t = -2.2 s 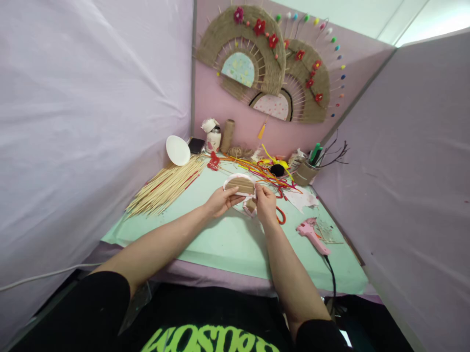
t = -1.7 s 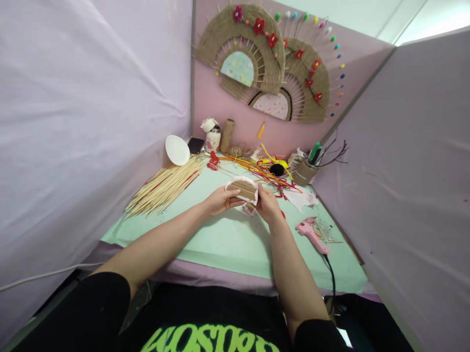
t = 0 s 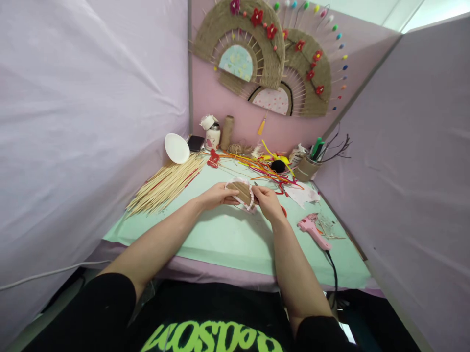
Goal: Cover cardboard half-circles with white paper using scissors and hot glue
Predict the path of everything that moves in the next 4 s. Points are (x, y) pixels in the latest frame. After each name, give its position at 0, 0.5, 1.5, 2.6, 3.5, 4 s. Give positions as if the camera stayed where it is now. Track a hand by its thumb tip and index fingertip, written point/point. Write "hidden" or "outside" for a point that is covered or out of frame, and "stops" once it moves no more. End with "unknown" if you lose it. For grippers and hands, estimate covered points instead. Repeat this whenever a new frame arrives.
cardboard half-circle with white paper edging: (241, 194) (239, 191) (237, 183) (236, 180) (240, 185) (240, 185)
left hand: (241, 192)/(244, 190) (241, 190)/(244, 186) (238, 184)/(242, 180) (237, 181)/(240, 178) (241, 186)/(242, 183) (241, 186)/(239, 188)
right hand: (252, 186)/(254, 198) (249, 186)/(250, 196) (251, 183)/(254, 197) (249, 184)/(250, 194) (252, 184)/(250, 192) (252, 181)/(248, 186)

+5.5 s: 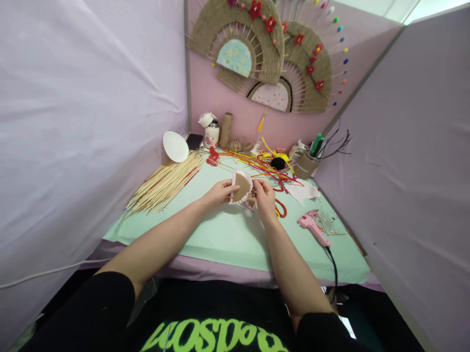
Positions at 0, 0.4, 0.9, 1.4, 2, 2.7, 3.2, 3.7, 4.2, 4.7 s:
pink hot glue gun: (313, 228) (313, 228) (311, 221) (296, 215) (265, 202) (261, 203) (262, 203) (263, 203) (266, 202) (270, 201)
left hand: (243, 187)/(243, 186) (239, 185)/(240, 182) (235, 184)/(238, 180) (239, 186)/(241, 183) (248, 193)/(247, 189) stops
right hand: (255, 181)/(251, 182) (291, 188)/(290, 185) (306, 227)/(311, 223) unknown

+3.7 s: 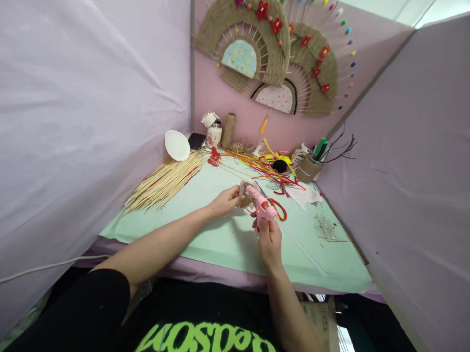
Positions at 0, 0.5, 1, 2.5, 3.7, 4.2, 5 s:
cardboard half-circle with white paper edging: (246, 195) (245, 194) (245, 193) (245, 189) (243, 185) stops
left hand: (248, 198)/(248, 195) (248, 197)/(248, 194) (248, 197)/(248, 191) (244, 193)/(244, 189) (242, 188)/(242, 185) stops

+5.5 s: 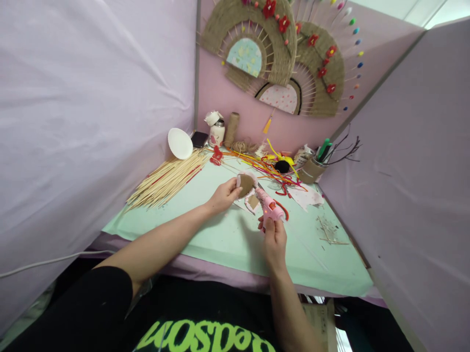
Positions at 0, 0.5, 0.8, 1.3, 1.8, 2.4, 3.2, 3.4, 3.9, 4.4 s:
cardboard half-circle with white paper edging: (246, 185) (246, 185) (241, 182) (242, 185) (243, 184) (246, 187) (249, 195) (248, 195) (245, 196) (248, 204)
pink hot glue gun: (269, 206) (269, 206) (276, 207) (321, 220) (322, 235) stops
left hand: (241, 189)/(246, 183) (242, 189)/(245, 184) (242, 184)/(242, 179) (240, 185)/(244, 181) (241, 184)/(246, 178) (245, 188)/(248, 182) (249, 198)/(249, 195) (248, 199)/(249, 195) (248, 197)/(249, 193) (247, 209)/(250, 207)
right hand: (268, 216)/(260, 220) (268, 217)/(260, 220) (274, 219)/(264, 218) (318, 221)/(317, 221) (291, 194)/(288, 191) (256, 181)/(251, 187) (257, 183)/(252, 190) (255, 186)/(253, 192) (253, 186)/(251, 190) (252, 192)/(251, 195)

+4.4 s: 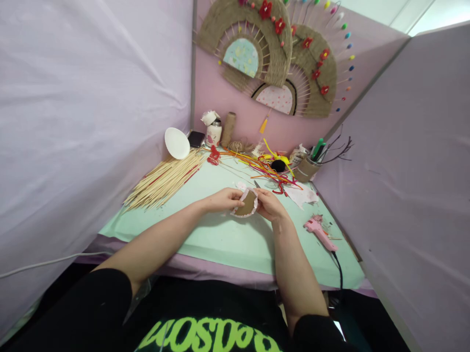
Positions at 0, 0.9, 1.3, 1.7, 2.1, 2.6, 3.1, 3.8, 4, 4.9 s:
cardboard half-circle with white paper edging: (247, 203) (243, 214) (242, 210) (244, 207) (244, 206) (243, 202) (244, 197) (245, 192) (246, 191) (241, 188)
left hand: (247, 209)/(249, 206) (242, 217)/(244, 217) (243, 211)/(243, 211) (243, 209)/(245, 209) (244, 207)/(246, 207) (245, 203)/(247, 200) (246, 198)/(247, 191) (248, 193)/(249, 186) (247, 189)/(248, 184) (241, 184)/(243, 180)

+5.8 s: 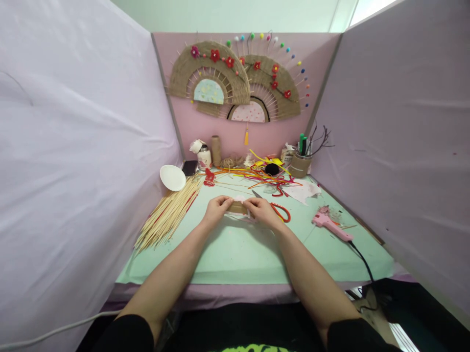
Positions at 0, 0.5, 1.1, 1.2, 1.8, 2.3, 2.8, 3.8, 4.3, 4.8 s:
cardboard half-circle with white paper edging: (237, 207) (242, 200) (239, 209) (241, 214) (242, 222) (242, 217) (228, 197) (231, 202) stops
scissors with red and yellow handles: (275, 209) (275, 209) (275, 209) (275, 209) (275, 209) (275, 209) (267, 207) (246, 202) (247, 201) (261, 197)
left hand: (234, 199)/(234, 203) (230, 192)/(238, 201) (237, 200)/(238, 202) (242, 205)/(242, 209) (244, 214)/(243, 220) (245, 212)/(246, 212) (222, 192)/(233, 189) (228, 193)/(238, 194) stops
right hand: (244, 201)/(245, 210) (249, 195)/(251, 203) (248, 195)/(245, 203) (248, 196)/(245, 203) (244, 202)/(247, 210) (255, 195)/(252, 201) (271, 210)/(274, 212) (247, 207)/(250, 197) (247, 207)/(252, 203) (259, 199)/(264, 199)

